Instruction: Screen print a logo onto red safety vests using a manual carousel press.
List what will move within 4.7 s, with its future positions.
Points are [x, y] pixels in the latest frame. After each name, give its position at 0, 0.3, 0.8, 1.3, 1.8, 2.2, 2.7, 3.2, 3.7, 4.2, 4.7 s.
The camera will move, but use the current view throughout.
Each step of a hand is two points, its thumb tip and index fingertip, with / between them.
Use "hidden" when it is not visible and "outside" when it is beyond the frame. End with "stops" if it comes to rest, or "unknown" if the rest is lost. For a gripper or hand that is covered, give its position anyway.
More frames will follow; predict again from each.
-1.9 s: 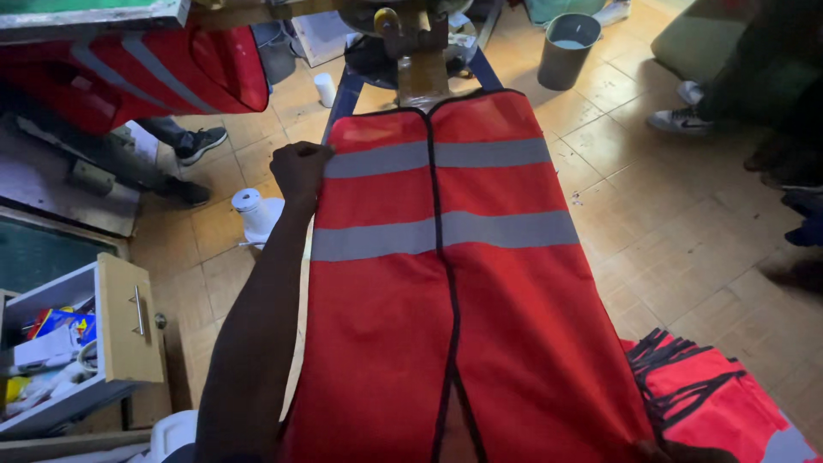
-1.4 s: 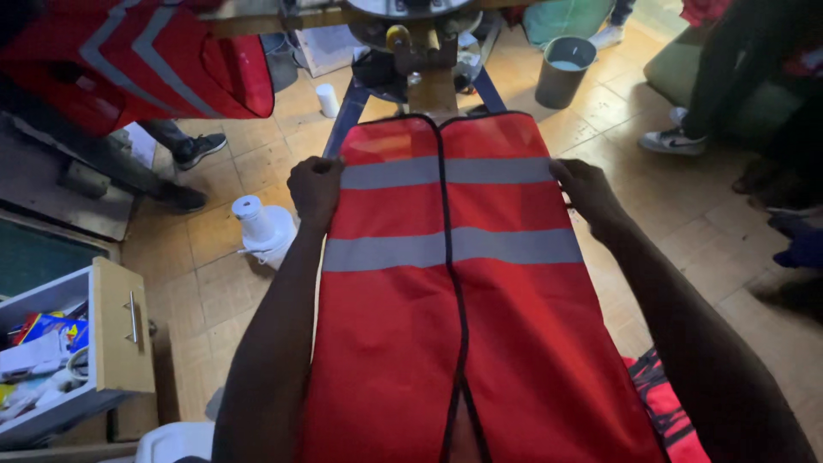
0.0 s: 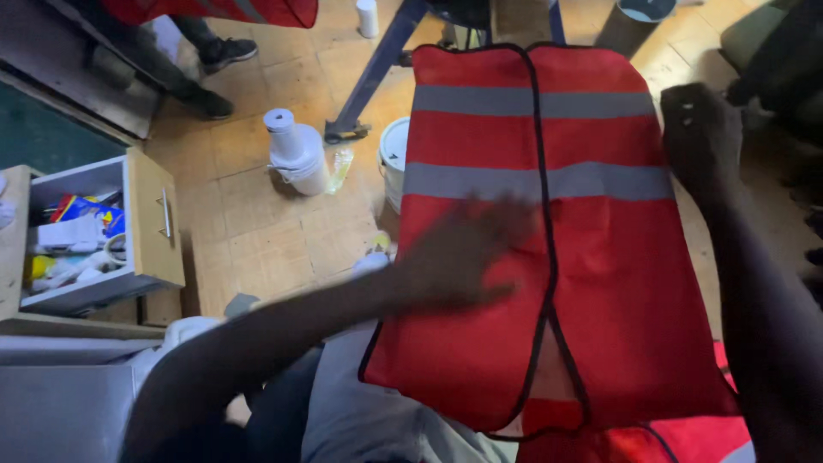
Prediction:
red safety vest: [547, 238] [562, 251] [502, 238] outside stops
red safety vest: hidden hidden hidden outside outside outside outside outside [549, 418] [572, 324] [544, 263]
carousel screen printing press: [514, 15] [514, 15] outside outside outside outside stops
left hand: [519, 284]/[536, 212] outside/[558, 392] outside/[486, 415] outside [567, 456]/[581, 437] [560, 453]/[562, 442] outside [370, 301]/[370, 285] [365, 251]/[355, 249] [385, 121]/[386, 115] [366, 74]/[388, 62]
right hand: [674, 101]/[667, 108] [698, 199]/[693, 188] [529, 196]/[550, 187] [639, 359]/[634, 355] [678, 417]/[679, 405] [685, 417]/[687, 413] outside [728, 278]/[744, 277] [729, 332]/[719, 299] [714, 141]/[719, 127] [667, 81]/[665, 82]

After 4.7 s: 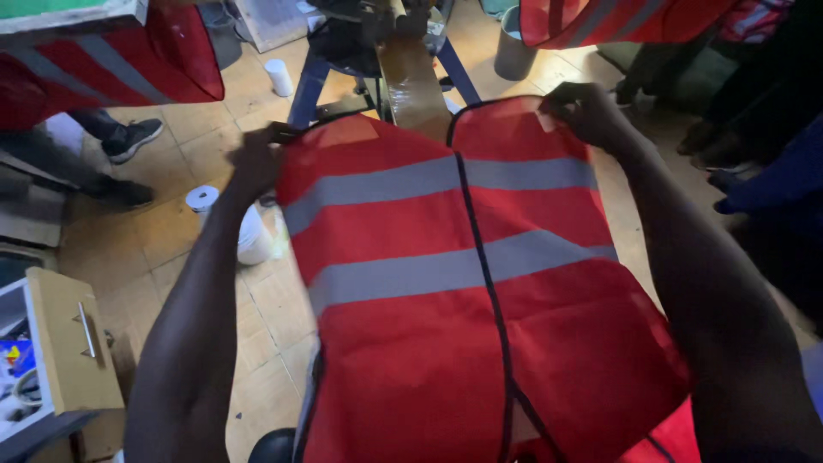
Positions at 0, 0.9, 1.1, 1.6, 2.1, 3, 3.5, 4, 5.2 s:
red safety vest: [489, 296] [470, 267] [456, 270] [446, 259] [453, 262] [464, 263] [460, 281] [452, 285] [45, 104]
left hand: [277, 149]/[297, 133] [360, 126]/[334, 113] [342, 131]/[313, 130] [305, 133]/[308, 142] [306, 129]/[306, 138] [330, 162]/[314, 136] outside/[439, 440] outside [465, 366]/[469, 355]
right hand: [552, 105]/[550, 106] [485, 101]/[487, 95] [489, 104]/[492, 99] [488, 79]/[493, 74] [490, 96]/[503, 99] [526, 108]/[528, 118] [539, 241]/[523, 202] [626, 390]/[626, 354] [518, 431]/[508, 414]

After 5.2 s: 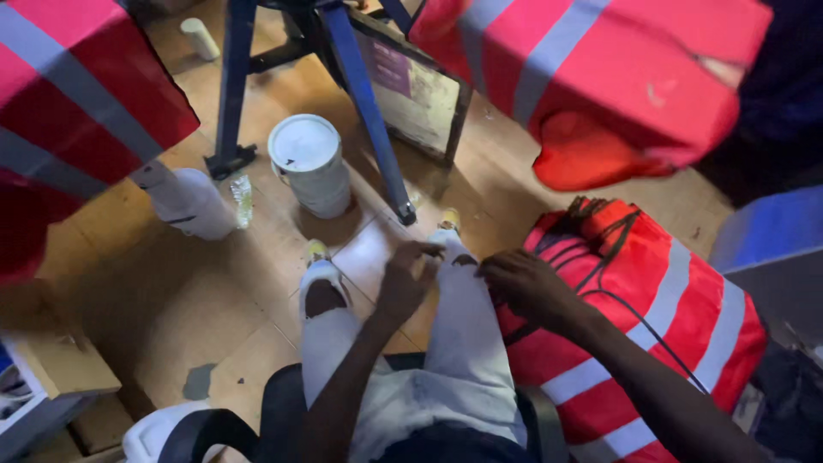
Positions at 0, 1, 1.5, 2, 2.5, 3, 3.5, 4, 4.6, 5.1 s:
red safety vest: [604, 71] [440, 172] [435, 177] [435, 173] [436, 177] [430, 178] [432, 175] [433, 177] [427, 183] [420, 181]
left hand: [440, 257]/[442, 247] [408, 131]/[375, 82] [393, 130]/[364, 84] [391, 127]/[366, 85] [380, 120]/[363, 82] [358, 116]/[318, 78] [350, 108]/[323, 70] [403, 145]/[376, 97] [372, 139]/[344, 98] [361, 158]/[356, 138]
right hand: [493, 295]/[483, 282] [453, 200]/[455, 171] [425, 170]/[434, 159] [417, 148]/[419, 135] [395, 229]/[374, 188] [410, 215]/[395, 162] [386, 107]/[390, 66] [381, 103]/[391, 66] [377, 106]/[381, 67] [335, 139]/[324, 114]

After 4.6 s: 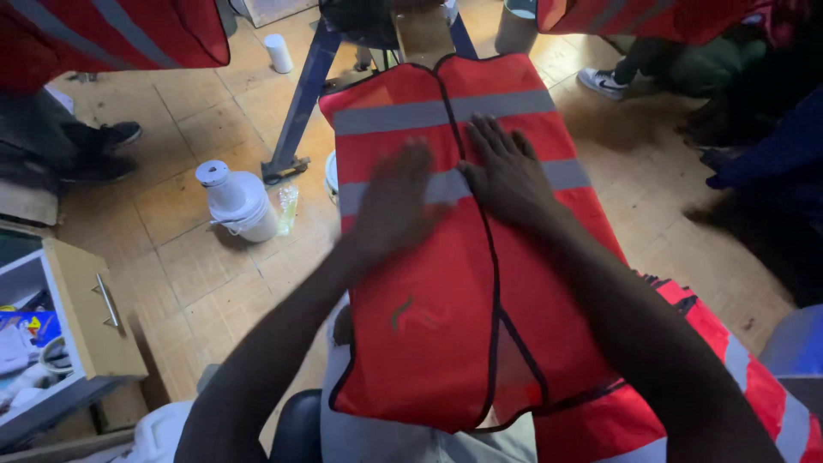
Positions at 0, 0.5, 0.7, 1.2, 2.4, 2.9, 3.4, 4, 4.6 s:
red safety vest: [489, 238] [474, 236] [472, 229] [486, 238] [495, 261] [491, 262] [462, 273] [446, 266] [259, 249]
carousel screen printing press: [411, 21] [411, 21] [411, 21] [411, 21] [411, 21] [411, 21] hidden hidden [392, 68]
left hand: [449, 192]/[427, 148] [436, 209]/[431, 187] [433, 195]/[434, 169] [437, 191]/[443, 169] [551, 427]/[551, 340] [531, 420]/[526, 345] [526, 360]/[535, 293] outside/[589, 421] [190, 188]/[198, 177]
right hand: [459, 162]/[468, 123] [416, 189]/[407, 163] [448, 149]/[444, 115] [557, 194]/[561, 152] [506, 302]/[492, 244] [604, 338]/[605, 283] [648, 386]/[610, 375] [635, 359]/[600, 355] [485, 371]/[480, 339]

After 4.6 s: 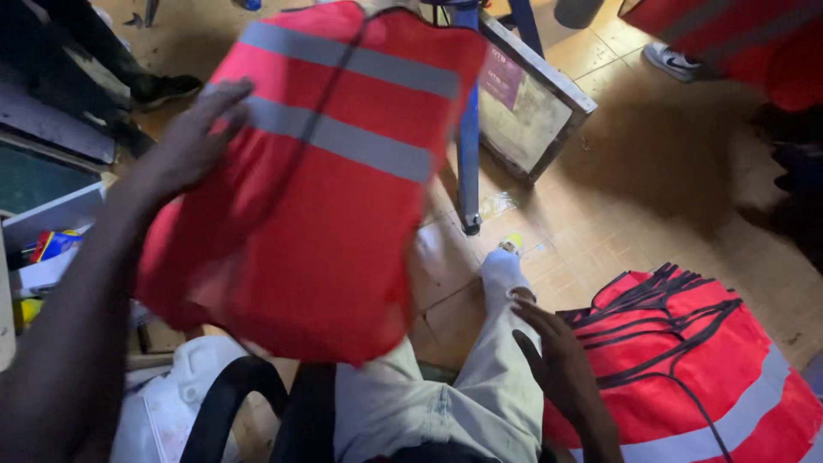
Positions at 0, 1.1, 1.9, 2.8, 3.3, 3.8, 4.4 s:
red safety vest: [309, 186] outside stops
red safety vest: [733, 36] [635, 201] [449, 219] [479, 225] [486, 222] [478, 216] [455, 217]
carousel screen printing press: [457, 13] outside stops
left hand: [247, 121]/[255, 112] [505, 327]/[526, 308] [453, 129]/[450, 86] [466, 92]/[445, 55] [472, 91]/[455, 49] [469, 90]/[452, 51] [417, 91]/[392, 46]
right hand: [514, 336]/[513, 304] [526, 403]/[506, 386] [468, 201]/[468, 152] [555, 94]/[562, 51] [488, 85]/[497, 44] [535, 138]/[548, 92] [525, 156]/[539, 108]

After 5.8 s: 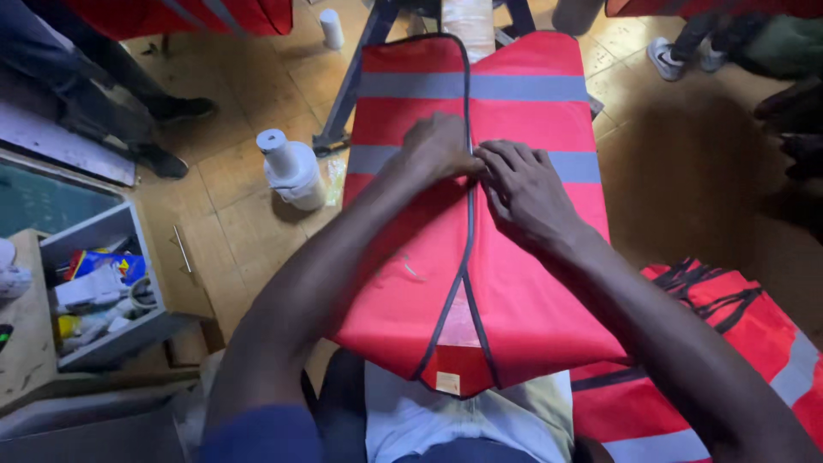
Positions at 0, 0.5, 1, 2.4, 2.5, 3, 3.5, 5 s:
red safety vest: [471, 219] [463, 215] [471, 215] [482, 204] [485, 204] [486, 207] [486, 210] [521, 243]
left hand: [480, 160]/[457, 156] [463, 159]/[455, 166] [465, 157]/[463, 159] [487, 197]/[477, 134] [485, 192]/[476, 131] [483, 200]/[481, 135] [477, 195]/[479, 138] [343, 428]/[345, 394]
right hand: [486, 184]/[477, 156] [489, 191]/[475, 165] [491, 184]/[474, 166] [514, 320]/[480, 293] [530, 296]/[496, 275] [519, 281]/[491, 242] [498, 253]/[465, 220] [694, 426]/[720, 384]

